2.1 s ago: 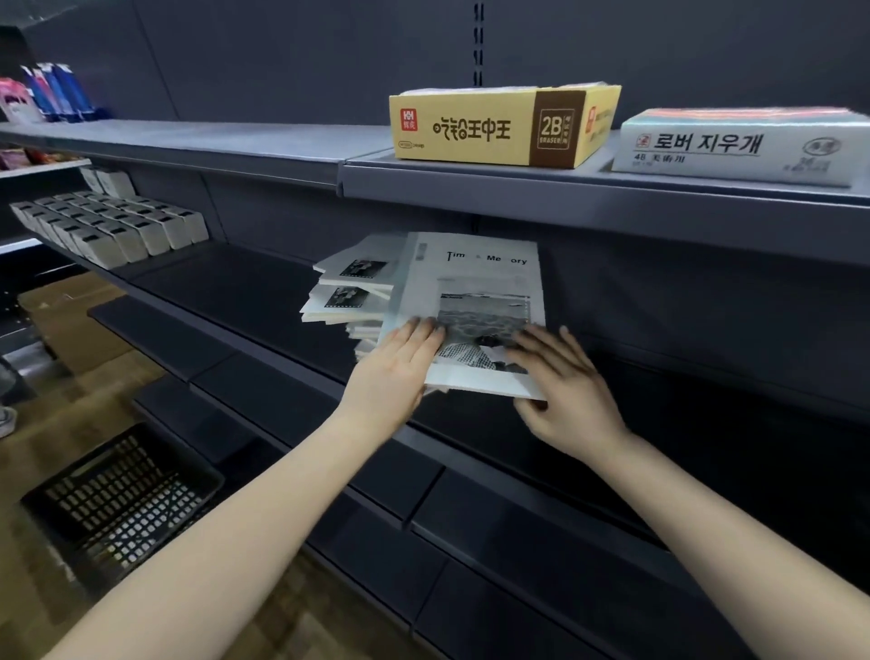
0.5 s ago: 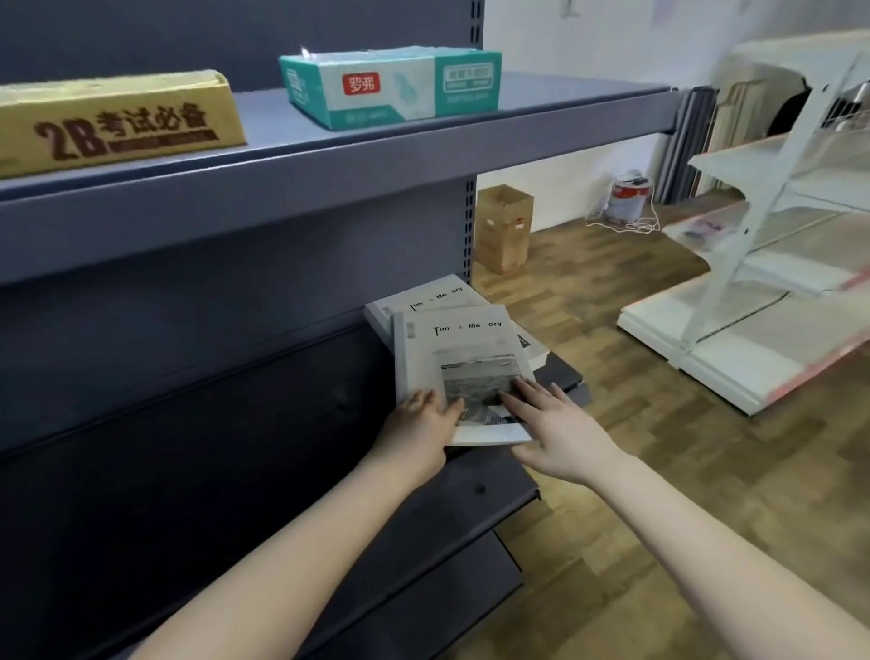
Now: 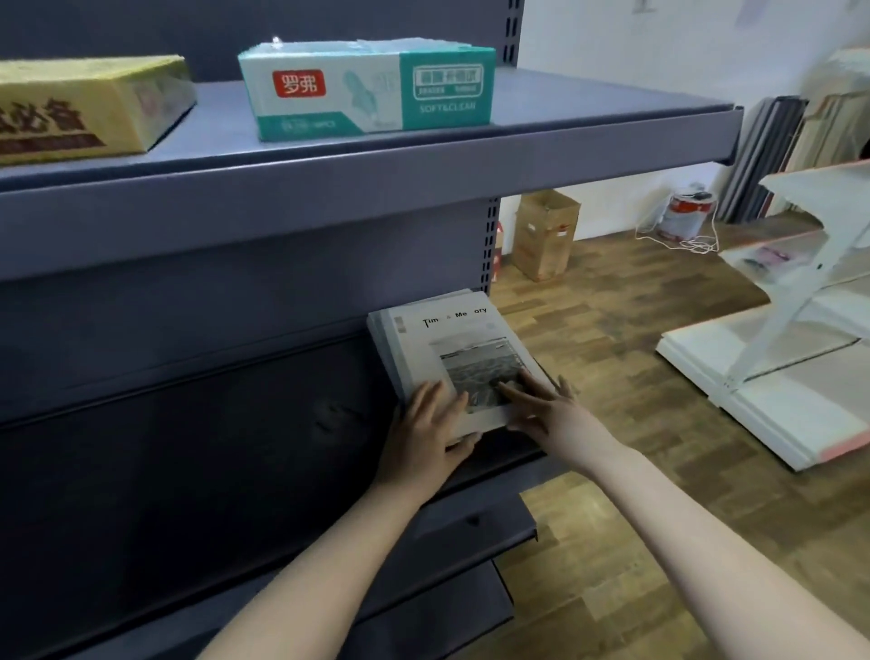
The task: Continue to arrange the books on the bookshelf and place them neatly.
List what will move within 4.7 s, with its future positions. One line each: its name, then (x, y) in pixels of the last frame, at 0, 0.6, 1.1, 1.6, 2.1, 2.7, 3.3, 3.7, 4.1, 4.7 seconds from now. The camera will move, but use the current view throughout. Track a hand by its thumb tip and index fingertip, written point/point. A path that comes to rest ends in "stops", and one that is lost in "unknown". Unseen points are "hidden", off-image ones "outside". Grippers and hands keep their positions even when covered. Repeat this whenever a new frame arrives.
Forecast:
white notebook with large landscape photo: (466, 361) (460, 358) (456, 360) (458, 359) (444, 343) stops
left hand: (478, 432)/(460, 404) (466, 432)/(452, 391) (465, 428)/(451, 385) (463, 429)/(451, 385) (381, 437)/(353, 374) outside outside outside outside outside
right hand: (505, 423)/(495, 381) (502, 416)/(523, 369) (496, 424)/(520, 369) (517, 415)/(525, 364) (436, 414)/(427, 362) outside outside outside outside outside

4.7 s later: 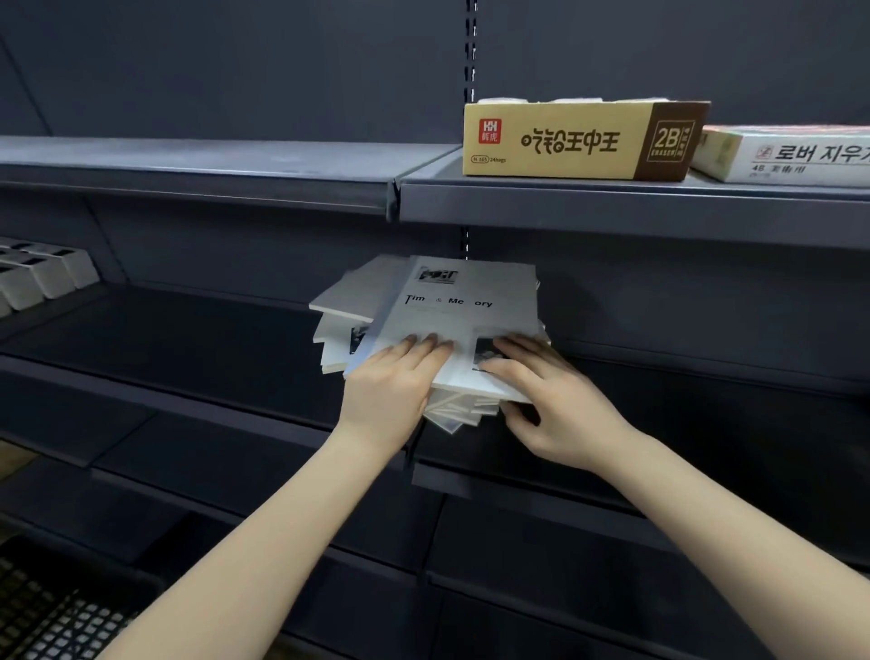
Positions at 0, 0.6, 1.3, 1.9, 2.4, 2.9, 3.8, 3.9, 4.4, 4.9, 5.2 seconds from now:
white notebook with two small photos: (455, 324) (573, 323) outside outside outside outside outside outside outside stops
left hand: (420, 377)/(447, 357) (511, 412)/(549, 370) (852, 439)/outside outside outside outside outside outside outside (749, 377)/(718, 344) (588, 360)/(561, 327)
right hand: (510, 409)/(485, 367) (665, 408)/(595, 362) outside outside outside outside outside outside outside (777, 379)/(751, 331) (635, 349)/(612, 304)

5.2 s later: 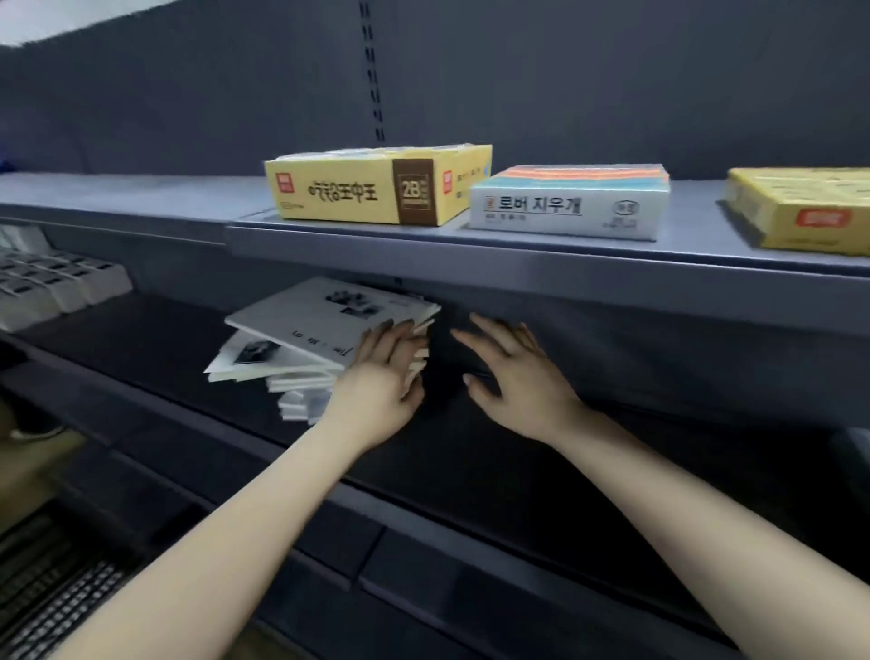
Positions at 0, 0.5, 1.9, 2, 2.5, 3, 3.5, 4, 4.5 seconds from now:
white notebook with photo collage: (330, 317) (312, 322) (329, 350) (341, 363) (372, 359) (561, 413) outside outside outside
left hand: (419, 385)/(417, 353) (286, 389)/(296, 361) (294, 412)/(307, 371) (277, 416)/(310, 377) (335, 443)/(359, 401) (498, 457)/(538, 444) (767, 540)/outside outside outside
right hand: (465, 377)/(457, 333) (328, 372)/(338, 327) (399, 407)/(364, 391) (425, 400)/(384, 389) (455, 426)/(400, 382) (648, 509)/(598, 452) outside outside outside

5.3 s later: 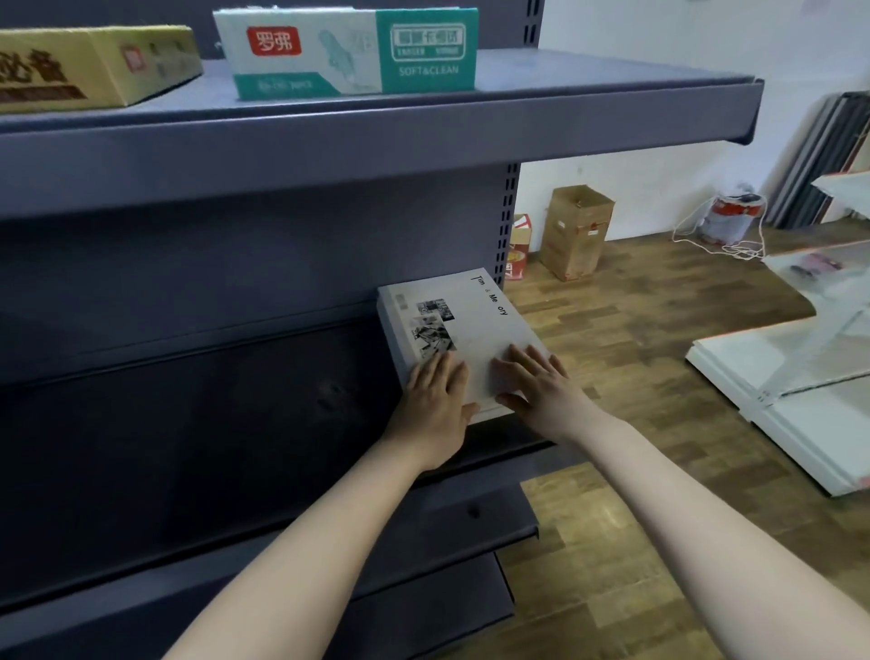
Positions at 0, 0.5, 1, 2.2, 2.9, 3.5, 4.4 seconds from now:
left hand: (474, 396)/(461, 354) (472, 397)/(460, 356) (469, 401)/(459, 356) outside outside outside outside
right hand: (496, 392)/(493, 352) (493, 399)/(490, 359) (499, 395)/(487, 353) outside outside outside outside

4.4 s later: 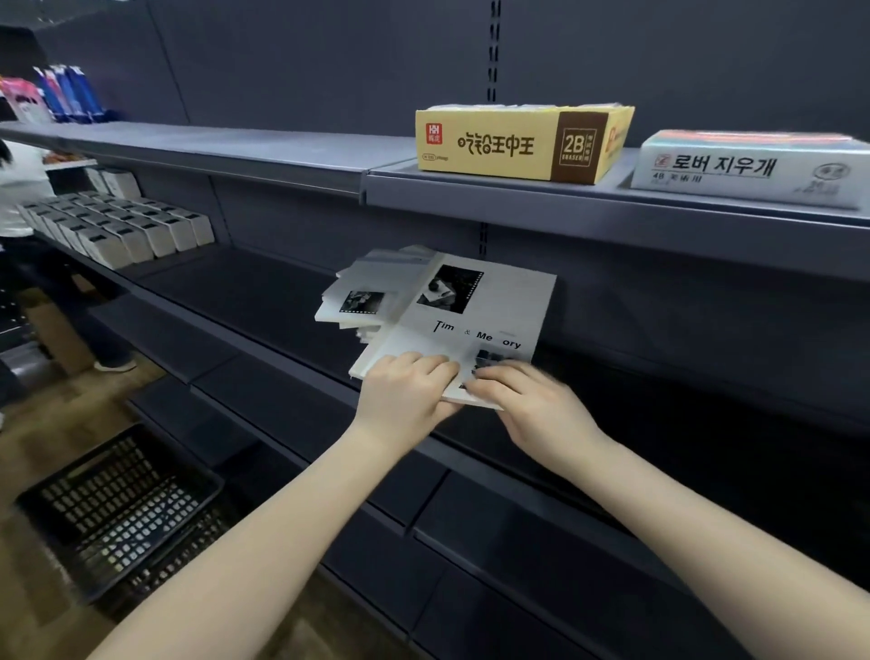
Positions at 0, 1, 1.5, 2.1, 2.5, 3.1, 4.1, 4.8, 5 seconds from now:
white notebook with black square photo: (462, 324) (632, 369) outside outside outside outside outside outside outside
left hand: (456, 390)/(445, 382) (551, 458)/(597, 408) outside outside outside outside outside outside (861, 547)/(854, 462)
right hand: (496, 408)/(475, 386) (693, 437)/(653, 405) outside outside outside outside outside outside outside

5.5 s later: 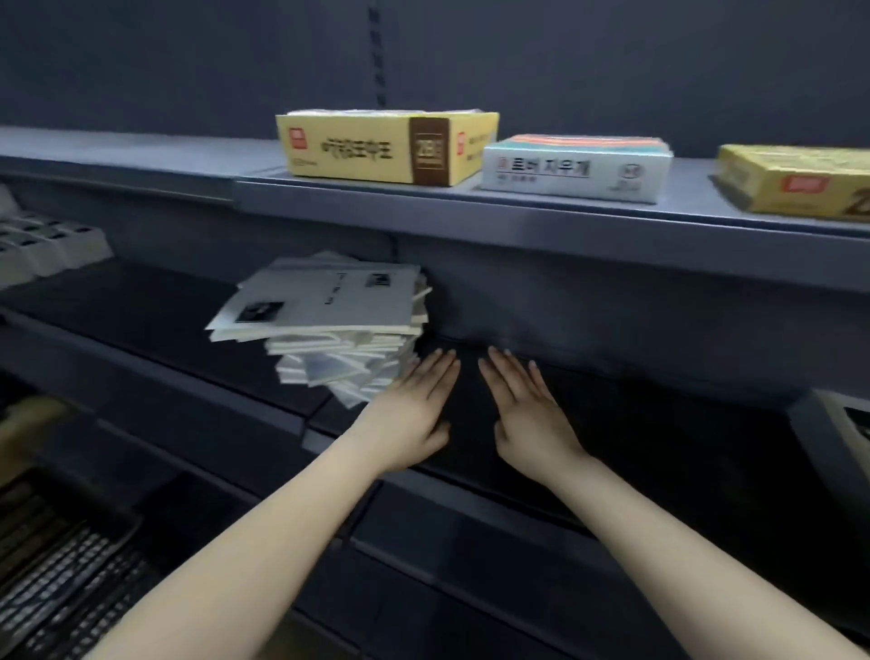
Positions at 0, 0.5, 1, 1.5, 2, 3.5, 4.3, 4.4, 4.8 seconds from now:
white notebook with two small photos: (326, 297) (326, 297) (337, 315) (352, 304) (380, 312) outside outside outside outside
left hand: (444, 430)/(450, 365) (270, 393)/(265, 332) (255, 377)/(252, 324) (316, 359)/(326, 329) (355, 389)/(361, 347) outside outside outside outside
right hand: (502, 408)/(486, 345) (318, 352)/(292, 298) (326, 359)/(326, 339) (353, 367)/(338, 340) (422, 373)/(383, 327) outside outside outside outside

